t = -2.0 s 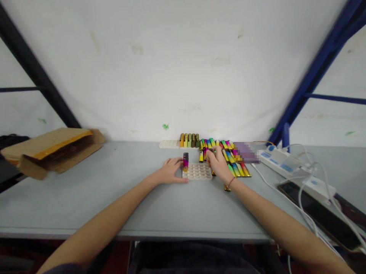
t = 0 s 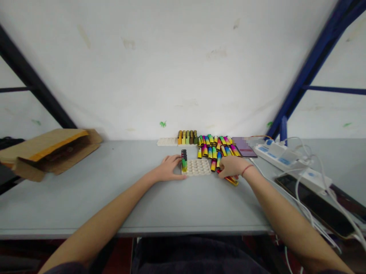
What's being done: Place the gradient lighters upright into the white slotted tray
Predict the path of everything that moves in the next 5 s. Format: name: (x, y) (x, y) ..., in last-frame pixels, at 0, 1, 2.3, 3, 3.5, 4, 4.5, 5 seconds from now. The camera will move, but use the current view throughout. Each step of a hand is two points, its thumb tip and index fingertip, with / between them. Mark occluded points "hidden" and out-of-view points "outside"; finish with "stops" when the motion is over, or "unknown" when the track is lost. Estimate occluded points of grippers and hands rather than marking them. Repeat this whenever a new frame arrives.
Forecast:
red-orange gradient lighter: (228, 178) (202, 158) (212, 157) (211, 157) (189, 168) (186, 169) stops
right hand: (222, 177)/(228, 178) (201, 150)/(202, 159) (211, 148)/(209, 152) (210, 148)/(212, 157) (190, 165)/(189, 163) (188, 169)/(186, 165) (189, 167)/(183, 162) (218, 165)/(212, 164)

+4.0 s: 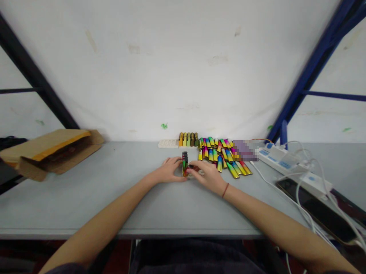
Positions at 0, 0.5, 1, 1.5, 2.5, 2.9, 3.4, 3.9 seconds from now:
magenta-yellow gradient lighter: (220, 164) (220, 164) (214, 168) (216, 168) (215, 153) (215, 152) hidden hidden
right hand: (188, 171)/(187, 167) (190, 170)/(184, 164) (219, 167)/(212, 167) (220, 168)/(214, 169) (209, 155)/(215, 157) (209, 152)/(212, 155) unknown

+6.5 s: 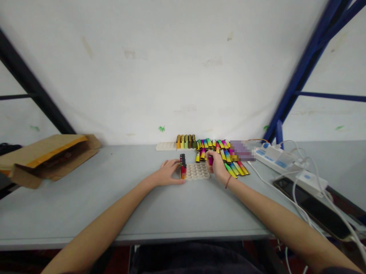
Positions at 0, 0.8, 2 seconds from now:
magenta-yellow gradient lighter: (210, 161) (194, 161) (189, 163)
right hand: (207, 151)/(206, 160) (194, 160)/(193, 159) (216, 166)/(217, 162)

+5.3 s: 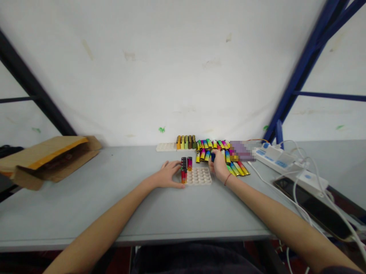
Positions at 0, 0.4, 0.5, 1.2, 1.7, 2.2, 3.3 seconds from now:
blue-yellow gradient lighter: hidden (213, 159) (212, 159) (194, 165) (191, 165) stops
green-yellow gradient lighter: (231, 170) (231, 170) (231, 170) (231, 170) (231, 170) (231, 173) (212, 151)

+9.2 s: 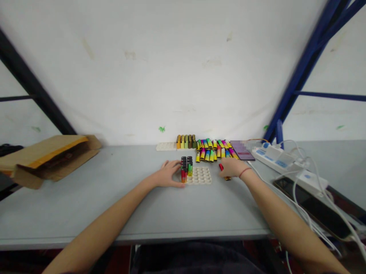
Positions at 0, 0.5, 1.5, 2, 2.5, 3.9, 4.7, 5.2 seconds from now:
red-orange gradient lighter: (223, 170) (216, 168) (213, 156) (215, 156) (214, 156) (216, 155) (204, 165) (192, 171)
right hand: (223, 174)/(222, 169) (215, 171)/(215, 171) (212, 146)/(210, 156) (214, 148)/(210, 155) (216, 145)/(211, 156) (215, 146)/(215, 155) (199, 155)/(201, 159) (190, 171)/(191, 167)

